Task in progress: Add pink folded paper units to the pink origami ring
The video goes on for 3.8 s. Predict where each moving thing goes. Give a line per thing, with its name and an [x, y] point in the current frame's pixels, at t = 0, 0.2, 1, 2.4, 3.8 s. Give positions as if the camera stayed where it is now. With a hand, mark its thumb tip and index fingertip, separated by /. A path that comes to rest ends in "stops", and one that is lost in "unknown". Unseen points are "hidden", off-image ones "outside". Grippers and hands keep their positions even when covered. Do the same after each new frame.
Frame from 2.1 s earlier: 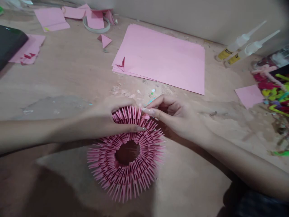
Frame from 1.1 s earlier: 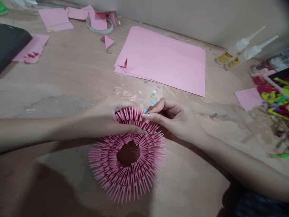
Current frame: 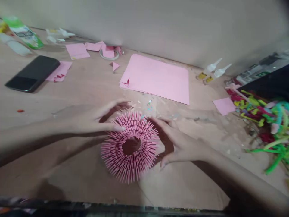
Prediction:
pink origami ring: [131, 146] [130, 145] [143, 131] [142, 134] [144, 134]
left hand: [122, 134]/[130, 106] [102, 169]/[125, 112] [132, 146]/[141, 126] [135, 167]/[150, 116] [133, 157]/[143, 117]
right hand: [156, 170]/[147, 116] [150, 169]/[153, 115] [144, 160]/[152, 103] [142, 147]/[137, 139] [137, 151]/[132, 139]

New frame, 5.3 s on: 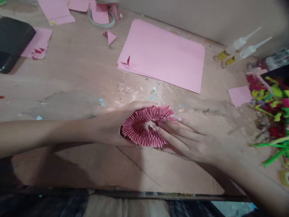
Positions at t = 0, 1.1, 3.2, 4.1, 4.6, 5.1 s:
left hand: [143, 146]/[159, 108] [148, 160]/[169, 102] [152, 147]/[176, 114] [153, 144]/[165, 123] [152, 146]/[167, 120] [150, 145]/[168, 121]
right hand: [160, 145]/[154, 129] [149, 144]/[147, 127] [160, 120]/[151, 104] [166, 132]/[153, 123] [161, 152]/[150, 123] unknown

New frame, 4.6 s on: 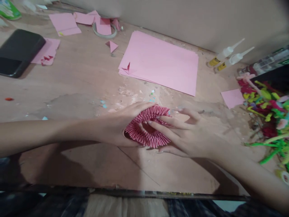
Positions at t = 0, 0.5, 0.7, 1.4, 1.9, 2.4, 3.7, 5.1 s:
pink origami ring: [147, 127] [149, 126] [149, 125] [150, 125] [149, 126] [149, 127] [142, 133] [140, 142]
pink folded paper unit: [127, 68] [127, 68] [127, 68] [127, 68] [127, 68] hidden [166, 105] [160, 112]
left hand: [151, 145]/[165, 120] [148, 144]/[165, 121] [150, 143]/[166, 110] [152, 147]/[164, 103] [143, 148]/[153, 101] [146, 145]/[165, 122] [145, 112]/[147, 100] [150, 117]/[151, 116]

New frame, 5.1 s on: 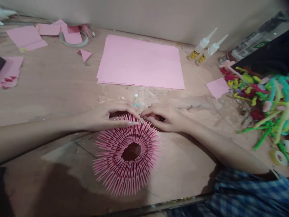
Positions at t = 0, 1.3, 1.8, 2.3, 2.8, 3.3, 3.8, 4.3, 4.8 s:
left hand: [136, 124]/[139, 122] [146, 128]/[139, 127] [151, 127]/[142, 127] [150, 127]/[141, 127] [143, 127]/[136, 116] [143, 128]/[140, 125] stops
right hand: [145, 119]/[139, 120] [137, 114]/[143, 112] [135, 116]/[141, 113] [135, 119]/[139, 115] [135, 118]/[147, 116] [136, 117]/[148, 115] [135, 115]/[146, 115] [134, 113]/[144, 114] [133, 115]/[142, 114]

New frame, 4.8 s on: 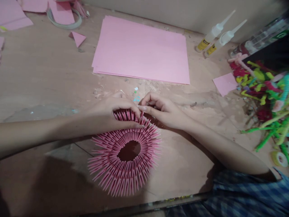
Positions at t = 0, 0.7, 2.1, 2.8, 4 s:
pink origami ring: [126, 153] [126, 152] [123, 156] [123, 157] [121, 159]
pink folded paper unit: [142, 113] hidden [141, 118] [140, 119] [137, 121]
left hand: [141, 123]/[139, 120] [139, 122]/[142, 116] [145, 115]/[142, 109] [142, 115]/[145, 116] [142, 116]/[132, 118]
right hand: [131, 110]/[142, 109] [135, 111]/[138, 109] [132, 123]/[139, 87] [142, 129]/[142, 105] [132, 133]/[142, 108]

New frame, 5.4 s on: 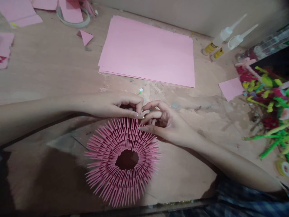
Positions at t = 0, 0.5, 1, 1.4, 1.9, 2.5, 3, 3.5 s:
pink origami ring: [124, 162] [123, 163] [122, 164] [123, 164] [122, 166] [121, 171] [122, 166] [123, 167]
pink folded paper unit: [140, 122] hidden hidden hidden hidden hidden [138, 126] [137, 128]
left hand: [142, 117]/[133, 120] [141, 118]/[133, 121] [141, 119]/[135, 124] [142, 119]/[134, 123] [142, 121]/[136, 124] [140, 122]/[137, 124] [139, 137]/[132, 118] [143, 139]/[134, 128]
right hand: [135, 134]/[144, 111] [137, 135]/[144, 111] [137, 137]/[146, 115] [138, 132]/[146, 115] [137, 136]/[144, 116] [130, 130]/[138, 112] [130, 135]/[135, 116] [131, 129]/[137, 119]

